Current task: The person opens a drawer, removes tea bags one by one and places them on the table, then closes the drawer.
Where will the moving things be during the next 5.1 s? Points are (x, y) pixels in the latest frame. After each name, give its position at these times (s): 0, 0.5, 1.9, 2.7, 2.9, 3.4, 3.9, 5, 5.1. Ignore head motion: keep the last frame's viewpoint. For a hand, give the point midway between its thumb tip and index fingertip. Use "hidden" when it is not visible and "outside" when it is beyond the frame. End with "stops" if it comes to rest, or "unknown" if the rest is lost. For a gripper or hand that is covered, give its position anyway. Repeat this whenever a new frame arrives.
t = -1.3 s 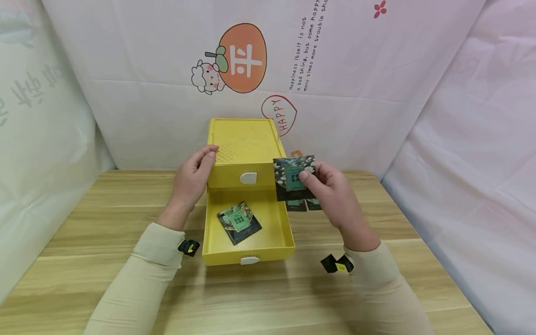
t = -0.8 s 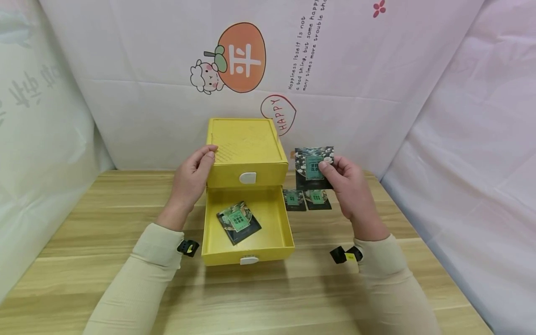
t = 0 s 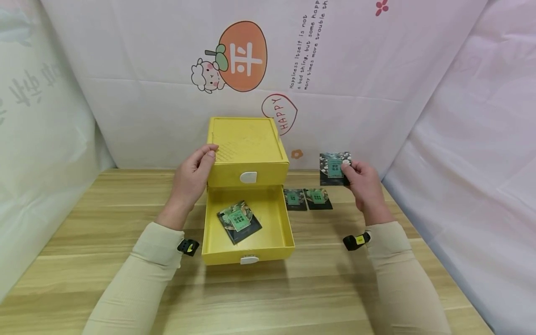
black and teal tea bag: (335, 168) (337, 175) (340, 194) stops
right hand: (347, 167) (353, 176) (354, 191) stops

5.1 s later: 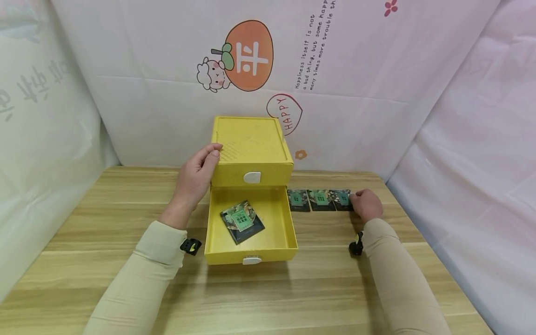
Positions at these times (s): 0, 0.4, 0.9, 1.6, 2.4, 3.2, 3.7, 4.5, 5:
right hand: (360, 195) (359, 187) (355, 177) (339, 164) (320, 163) (298, 173) (278, 187) (258, 203) (253, 209)

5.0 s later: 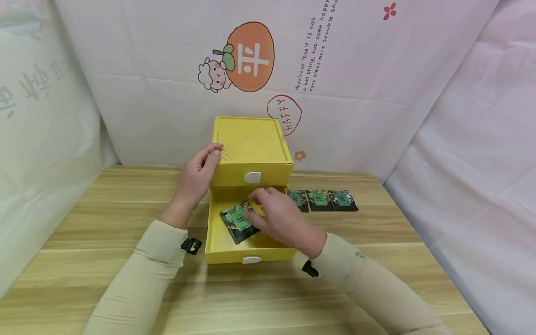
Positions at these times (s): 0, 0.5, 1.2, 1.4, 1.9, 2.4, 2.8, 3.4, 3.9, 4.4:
black and green tea bag: (241, 221) (242, 222) (241, 222) (241, 222) (240, 221) (240, 221) (240, 220) (239, 217) (239, 213) (239, 211)
right hand: (253, 208) (251, 214) (250, 222) (250, 223) (251, 223) (250, 222) (252, 223) (253, 218) (254, 210) (254, 211)

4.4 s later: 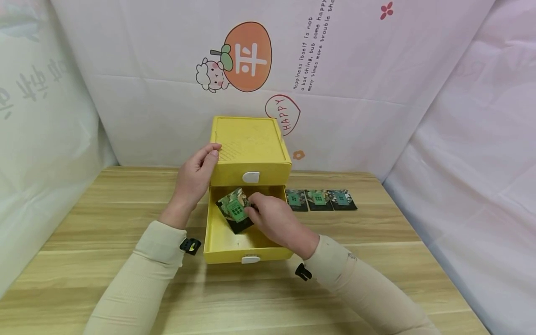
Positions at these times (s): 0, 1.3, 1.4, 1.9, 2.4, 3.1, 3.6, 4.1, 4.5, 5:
black and green tea bag: (238, 210) (260, 198) (264, 196) (283, 192) (299, 191) (311, 192) (307, 200) (302, 209) (299, 216) (298, 221)
right hand: (252, 211) (276, 201) (280, 200) (298, 196) (313, 196) (325, 199) (322, 206) (316, 213) (315, 221) (313, 225)

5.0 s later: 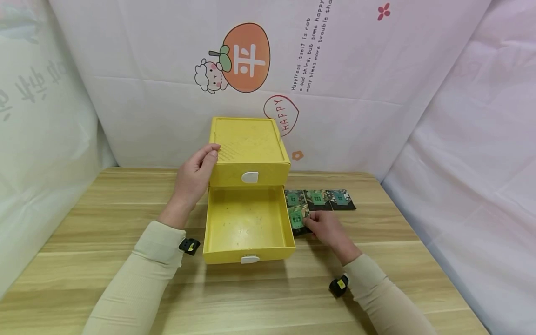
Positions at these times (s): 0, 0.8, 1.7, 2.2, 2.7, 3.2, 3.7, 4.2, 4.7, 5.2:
right hand: (312, 225) (315, 230) (316, 233) (316, 232) (315, 232) (315, 232) (315, 232) (313, 218) (309, 205) (295, 206)

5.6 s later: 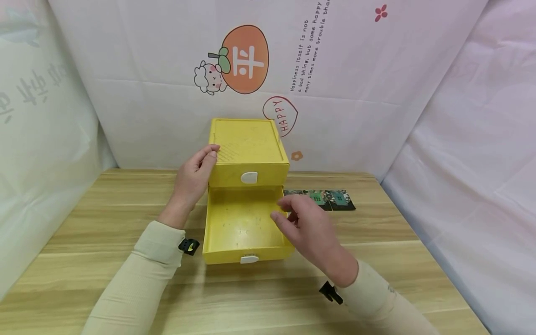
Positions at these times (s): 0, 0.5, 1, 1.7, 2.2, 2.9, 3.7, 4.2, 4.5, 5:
yellow plastic drawer with white handle: (248, 228) (248, 228) (248, 228) (248, 228) (248, 228) (248, 225) (249, 216) (248, 209) (247, 206) (247, 199)
right hand: (280, 213) (259, 235) (248, 251) (248, 258) (249, 257) (250, 253) (250, 240) (250, 231) (250, 228) (250, 219)

